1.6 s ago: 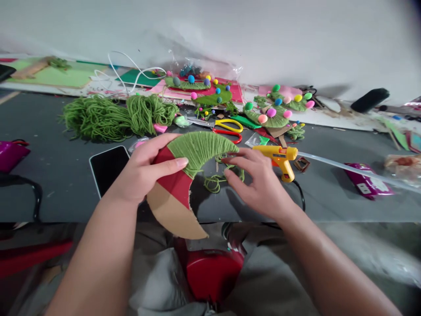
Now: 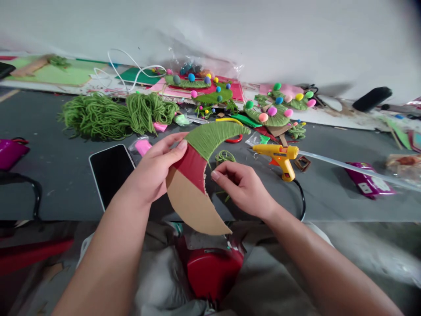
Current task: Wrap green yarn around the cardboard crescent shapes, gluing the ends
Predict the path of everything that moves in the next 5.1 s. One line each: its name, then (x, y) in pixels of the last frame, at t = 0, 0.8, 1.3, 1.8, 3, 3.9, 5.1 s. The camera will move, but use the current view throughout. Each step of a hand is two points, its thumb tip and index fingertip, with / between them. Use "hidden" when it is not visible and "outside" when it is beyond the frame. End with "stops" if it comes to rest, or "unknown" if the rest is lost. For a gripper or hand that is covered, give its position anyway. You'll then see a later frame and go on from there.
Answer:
yarn-wrapped cardboard crescent: (191, 167) (192, 162) (200, 157) (196, 160) (206, 186) (198, 165) (190, 159)
green yarn strand: (223, 162) (227, 189) (228, 187) (224, 187) (223, 157) (243, 162) (233, 159)
left hand: (189, 144)/(190, 136) (194, 150)/(194, 134) (197, 149)/(196, 136) (196, 146)/(192, 129) (208, 177)/(211, 165) (201, 150)/(198, 140) (192, 142)/(188, 132)
right hand: (213, 174)/(216, 183) (222, 172)/(216, 173) (218, 179)/(212, 162) (217, 171)/(216, 178) (225, 173)/(228, 175) (222, 183)/(220, 187) (220, 183)/(215, 189)

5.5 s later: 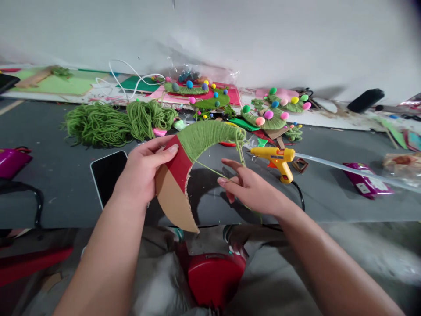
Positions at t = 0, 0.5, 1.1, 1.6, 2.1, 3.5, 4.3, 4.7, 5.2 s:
yarn-wrapped cardboard crescent: (180, 161) (163, 155) (166, 156) (198, 165) (192, 160) (209, 190) (211, 193) (202, 175) (194, 169)
green yarn strand: (217, 173) (226, 178) (217, 171) (215, 178) (215, 182) hidden (226, 179) (221, 180) (232, 168)
left hand: (183, 148)/(179, 136) (164, 139)/(161, 131) (166, 140)/(158, 129) (195, 150)/(191, 137) (188, 145)/(182, 133) (211, 177)/(213, 163) (220, 183)/(219, 175) (206, 160)/(200, 151) (193, 152)/(188, 144)
right hand: (219, 181)/(219, 163) (225, 165)/(217, 176) (228, 172)/(226, 159) (212, 177)/(214, 175) (214, 174)/(210, 179) unknown

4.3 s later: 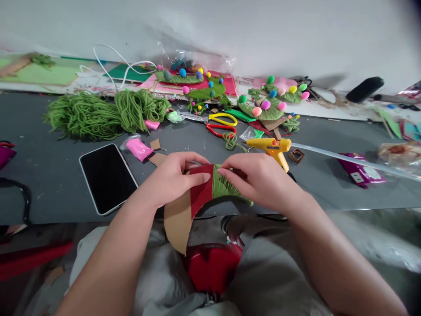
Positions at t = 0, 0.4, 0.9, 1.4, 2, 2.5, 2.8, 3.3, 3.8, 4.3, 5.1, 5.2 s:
yarn-wrapped cardboard crescent: (205, 185) (195, 166) (187, 161) (186, 160) (185, 159) (193, 165) (207, 170) (203, 166) (209, 136) (196, 138) stops
green yarn strand: (220, 170) (215, 172) (227, 160) (228, 160) (227, 158) (233, 156) (231, 184) (227, 180) (235, 171) (229, 174) (227, 178) (226, 178)
left hand: (214, 174)/(213, 167) (199, 151)/(192, 142) (185, 143)/(180, 134) (185, 142)/(180, 133) (183, 142)/(179, 133) (194, 148)/(194, 141) (208, 160)/(211, 154) (205, 163)/(214, 162) (219, 169)/(215, 153) (193, 145)/(191, 139) stops
right hand: (223, 172)/(222, 177) (220, 181)/(221, 186) (215, 176)/(215, 185) (214, 178)/(213, 187) (215, 174)/(216, 187) (216, 169)/(214, 179) (212, 160)/(219, 167) (219, 158)/(220, 160) (246, 133)/(245, 149) (226, 144)/(224, 156) (226, 148)/(223, 157) (224, 148)/(222, 157)

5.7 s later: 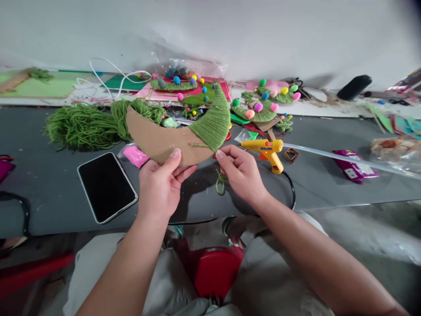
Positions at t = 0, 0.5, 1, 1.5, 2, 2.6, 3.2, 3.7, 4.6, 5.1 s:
yarn-wrapped cardboard crescent: (189, 145) (203, 183) (182, 165) (177, 146) (179, 143) (202, 175) (200, 180) (176, 145) (200, 176) (197, 174)
green yarn strand: (220, 182) (217, 173) (214, 163) (214, 194) (216, 194) (215, 183) (214, 172) (205, 161) (211, 163) (215, 163)
left hand: (184, 151)/(181, 145) (185, 168)/(188, 160) (181, 158)/(173, 150) (176, 149)/(164, 143) (172, 145)/(162, 139) (182, 163)/(183, 154) (194, 170)/(189, 161) (174, 149)/(162, 141) (181, 163)/(182, 155) (194, 166)/(189, 157)
right hand: (217, 152)/(217, 162) (214, 166)/(211, 173) (219, 165)/(217, 168) (206, 166)/(201, 172) (209, 163)/(204, 170) (213, 171)/(216, 170) (219, 171)/(220, 177) (209, 166)/(203, 178) (216, 167)/(216, 170) (220, 161)/(222, 169)

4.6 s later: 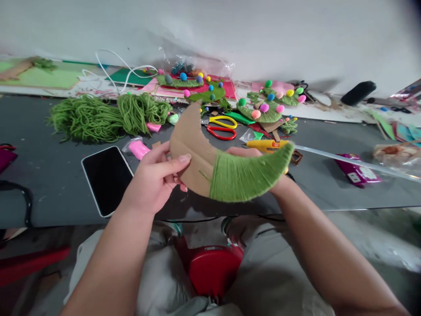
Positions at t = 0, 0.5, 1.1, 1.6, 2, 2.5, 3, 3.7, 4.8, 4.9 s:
yarn-wrapped cardboard crescent: (210, 173) (206, 171) (193, 142) (201, 143) (222, 151) (234, 158) (231, 143) (217, 144) (200, 167) (199, 167)
green yarn strand: (221, 160) (224, 161) (213, 159) (229, 191) (227, 179) (236, 180) (238, 178) (237, 186) stops
left hand: (192, 159)/(192, 151) (204, 162)/(198, 153) (191, 145)/(179, 136) (190, 148)/(186, 142) (203, 159)/(206, 160) (217, 164)/(221, 190) (191, 146)/(192, 164) (207, 160)/(206, 146) (202, 172)/(201, 171) (200, 170)/(199, 168)
right hand: (224, 165)/(223, 168) (231, 159)/(231, 167) (213, 166)/(211, 177) (218, 157)/(217, 168) (223, 163)/(223, 168) (229, 167)/(231, 172) (229, 149)/(233, 167) (216, 154)/(220, 165) (210, 169)/(212, 175) (212, 165)/(214, 169)

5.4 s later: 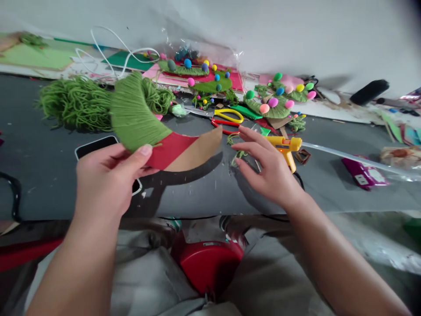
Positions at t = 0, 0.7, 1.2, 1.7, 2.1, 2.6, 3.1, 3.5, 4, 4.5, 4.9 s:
yarn-wrapped cardboard crescent: (158, 145) (210, 151) (217, 145) (221, 147) (217, 146) (218, 148) (203, 145) (204, 143) (227, 152) stops
yellow hot glue gun: (285, 146) (282, 146) (301, 155) (276, 165) (272, 165) (285, 157) (300, 150) (298, 150) (308, 149) stops
left hand: (153, 149)/(150, 141) (204, 154)/(202, 148) (216, 151)/(214, 149) (221, 154)/(220, 149) (219, 154)/(218, 148) (218, 155)/(216, 151) (201, 149)/(199, 147) (201, 149)/(198, 146) (222, 157)/(220, 154) (227, 162)/(224, 158) (225, 161)/(223, 157)
right hand: (240, 162)/(232, 152) (274, 158)/(282, 161) (289, 166)/(278, 164) (263, 179)/(257, 177) (259, 179)/(254, 181) (270, 167)/(265, 164) (289, 156)/(301, 167) (298, 166)/(312, 169) (258, 169)/(266, 150) (231, 160)/(237, 147) (233, 161)/(240, 143)

